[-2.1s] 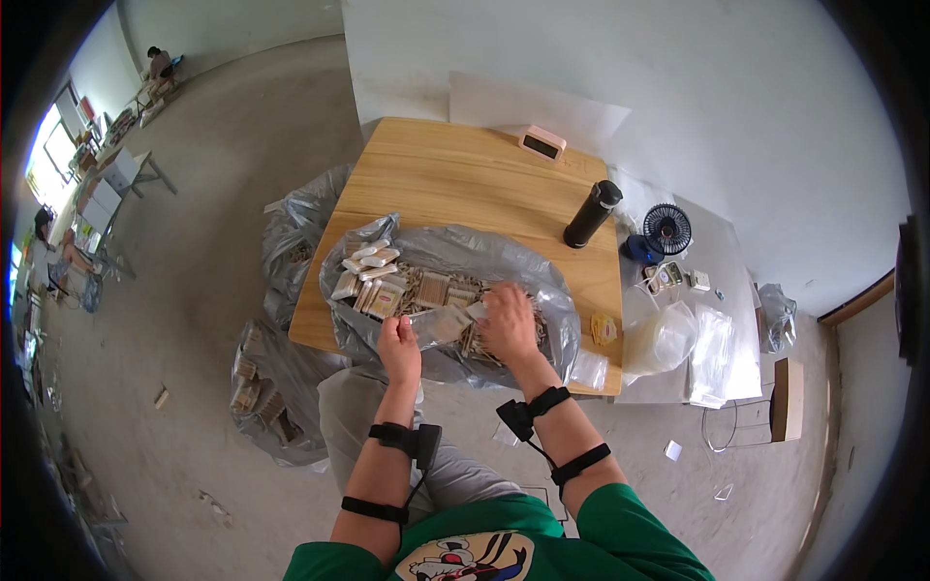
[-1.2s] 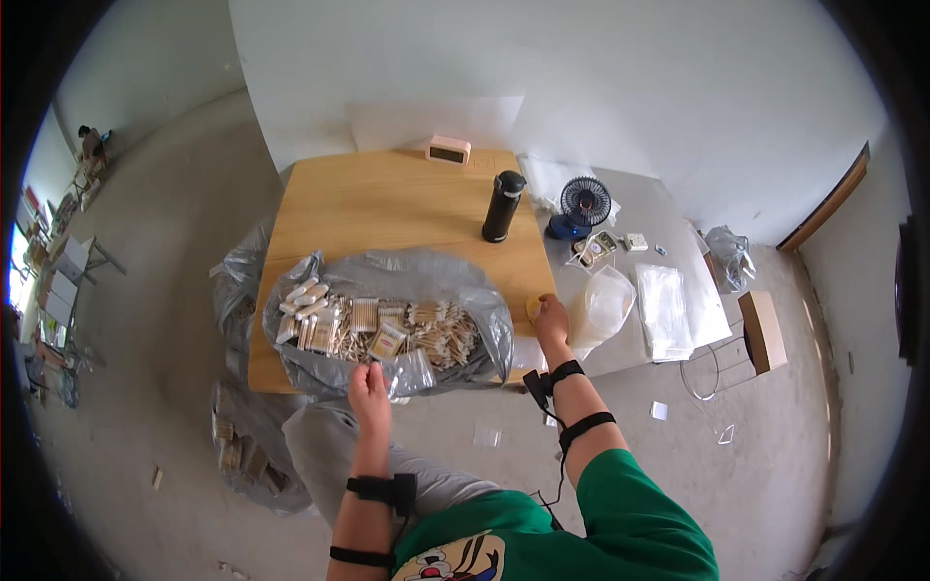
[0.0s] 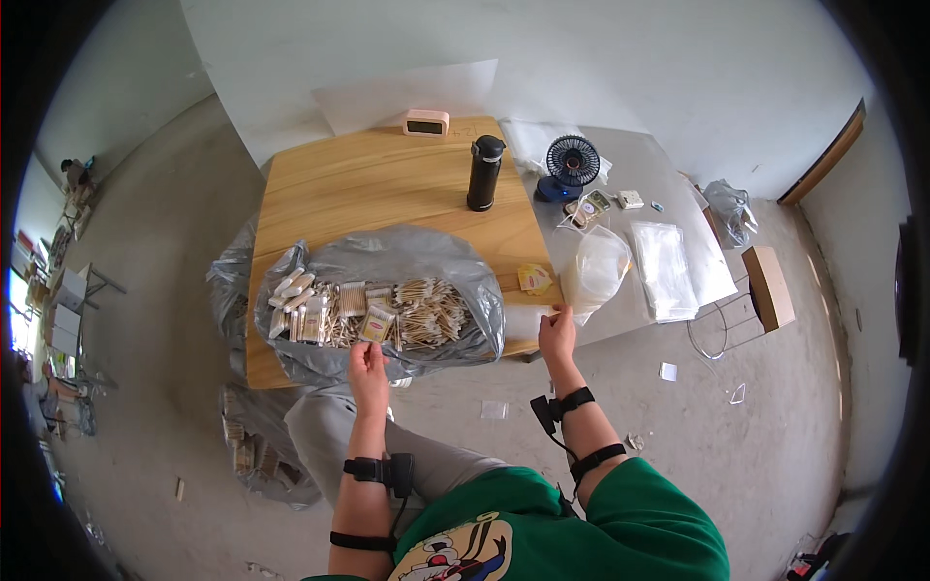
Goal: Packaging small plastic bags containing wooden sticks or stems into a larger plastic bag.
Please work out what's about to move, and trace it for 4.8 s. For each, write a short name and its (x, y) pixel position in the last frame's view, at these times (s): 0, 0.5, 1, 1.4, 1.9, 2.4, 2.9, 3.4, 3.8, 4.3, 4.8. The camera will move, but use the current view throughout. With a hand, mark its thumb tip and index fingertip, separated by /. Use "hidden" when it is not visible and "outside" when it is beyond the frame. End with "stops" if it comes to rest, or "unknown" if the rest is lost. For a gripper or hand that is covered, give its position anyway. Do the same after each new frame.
small clear plastic bag: (376, 324) (380, 323) (354, 317) (409, 317) (405, 353) (425, 346) (433, 343) (413, 340) (416, 331) (405, 326) (400, 339)
left hand: (378, 343)/(377, 349) (377, 341)/(363, 328) (372, 326)/(354, 319) (390, 324)/(399, 322) (400, 344)/(406, 354) (422, 341)/(420, 350) (427, 348)/(421, 350) (410, 355)/(405, 359) (420, 356)/(409, 355) (402, 337)/(396, 334) (389, 332)/(385, 339)
right hand: (542, 319)/(554, 311) (506, 335)/(505, 312) (516, 315)/(517, 297) (445, 308)/(442, 304) (413, 353)/(406, 347) (430, 349)/(423, 342) (439, 343)/(430, 332) (439, 335)/(436, 324) (438, 331)/(436, 324) (426, 326)/(422, 311) (402, 326)/(404, 327)

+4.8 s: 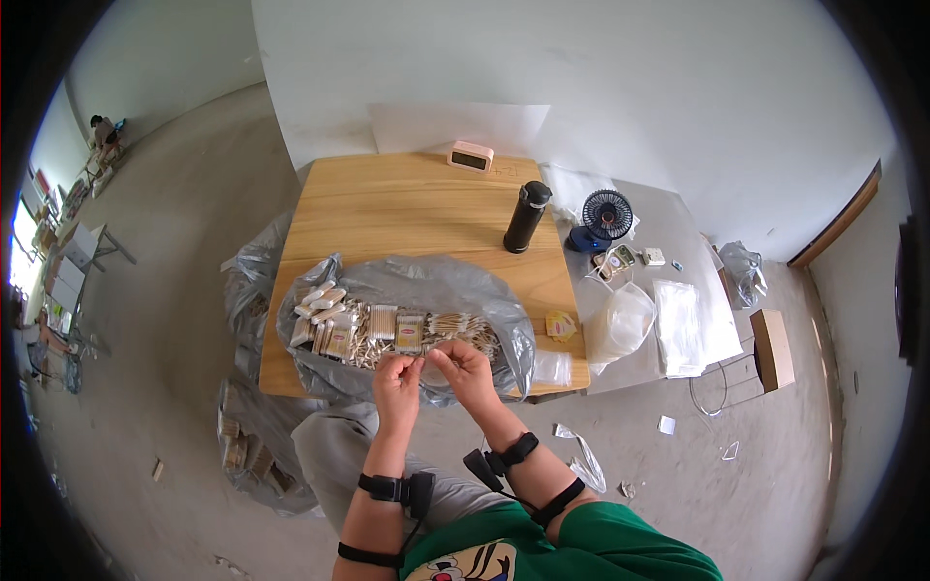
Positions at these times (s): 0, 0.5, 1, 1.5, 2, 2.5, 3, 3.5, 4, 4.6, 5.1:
small clear plastic bag: (432, 369) (428, 361) (422, 371) (411, 371) (366, 353) (388, 349) (396, 380) (436, 390) (501, 397) (550, 366) (559, 369)
yellow paper label: hidden hidden hidden hidden (378, 349) (410, 352) (531, 347) (552, 318) (558, 324) stops
bundle of wooden cotton swabs: hidden (431, 360) (425, 371) (418, 370) (423, 335) stops
left hand: (421, 360)/(416, 367) (401, 350)/(403, 356) (399, 355)/(398, 368) (402, 352)/(397, 361) (345, 341)/(345, 350) (377, 333)/(371, 335) (363, 363)/(362, 374) (400, 374)/(399, 385) (474, 379)/(469, 383) (418, 376)/(418, 383) (402, 337)/(392, 328)
right hand: (434, 356)/(435, 357) (452, 348)/(450, 351) (453, 347)/(450, 355) (438, 345)/(431, 358) (439, 314)/(444, 321) (427, 339)/(411, 343) (546, 355)/(541, 345) (556, 324)/(555, 321) (516, 393)/(519, 376) (552, 364)/(562, 346) (529, 377)/(528, 351)

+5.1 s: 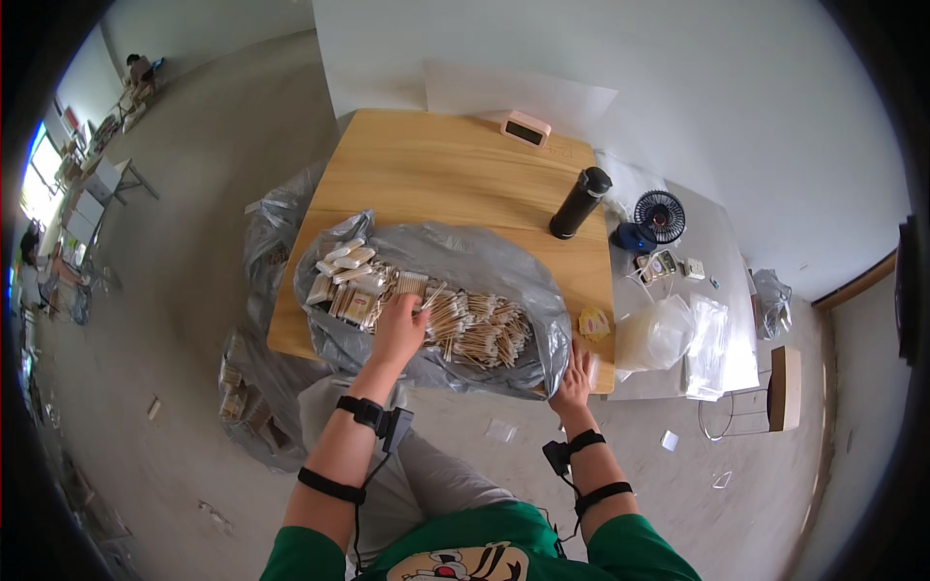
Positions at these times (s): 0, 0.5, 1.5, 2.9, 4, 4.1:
small clear plastic bag: (586, 370) (581, 372) (567, 377) stops
small clear plastic bag: (429, 301) (445, 305) (442, 318) (477, 287) (466, 307) (466, 307)
bundle of cotton swabs with yellow label: hidden hidden hidden (472, 288) (465, 308) (465, 308)
left hand: (429, 312)/(419, 300) (449, 316)/(452, 299) (424, 314)/(427, 313) (441, 309)/(437, 311) (469, 321)/(464, 318) (469, 321)/(464, 318)
right hand: (552, 372)/(557, 345) (574, 370)/(576, 345) (449, 310)/(456, 306) (495, 287)/(499, 282) (476, 322)/(477, 307) (477, 322)/(479, 307)

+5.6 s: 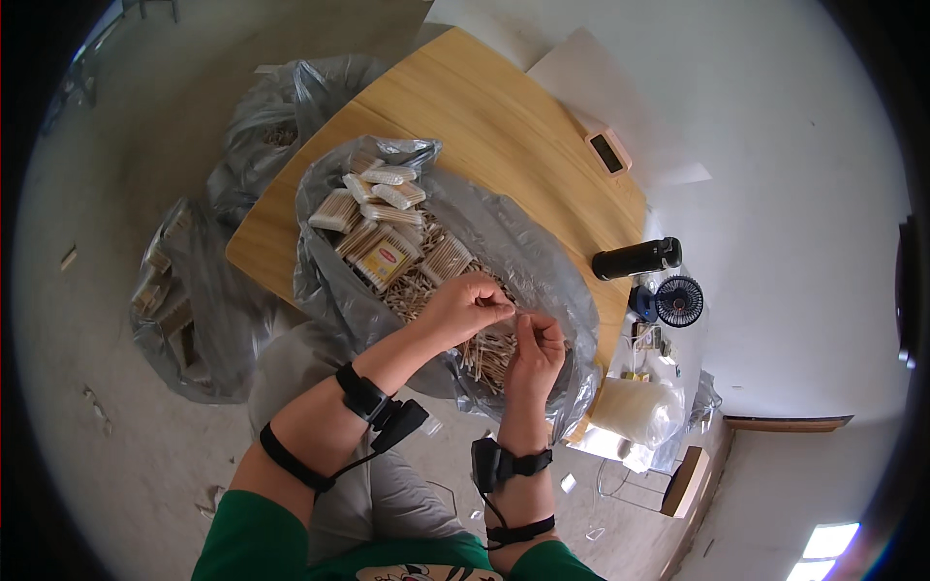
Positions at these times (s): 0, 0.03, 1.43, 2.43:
small clear plastic bag: (504, 328) (504, 328) (499, 339) (451, 259)
bundle of cotton swabs with yellow label: (501, 334) (501, 334) (497, 342) (509, 311)
left hand: (510, 316)/(503, 311) (510, 315)/(501, 311) (510, 309)/(487, 310) (439, 220)/(423, 230)
right hand: (528, 319)/(526, 316) (528, 318)/(524, 317) (516, 329)/(519, 324) (541, 296)/(532, 310)

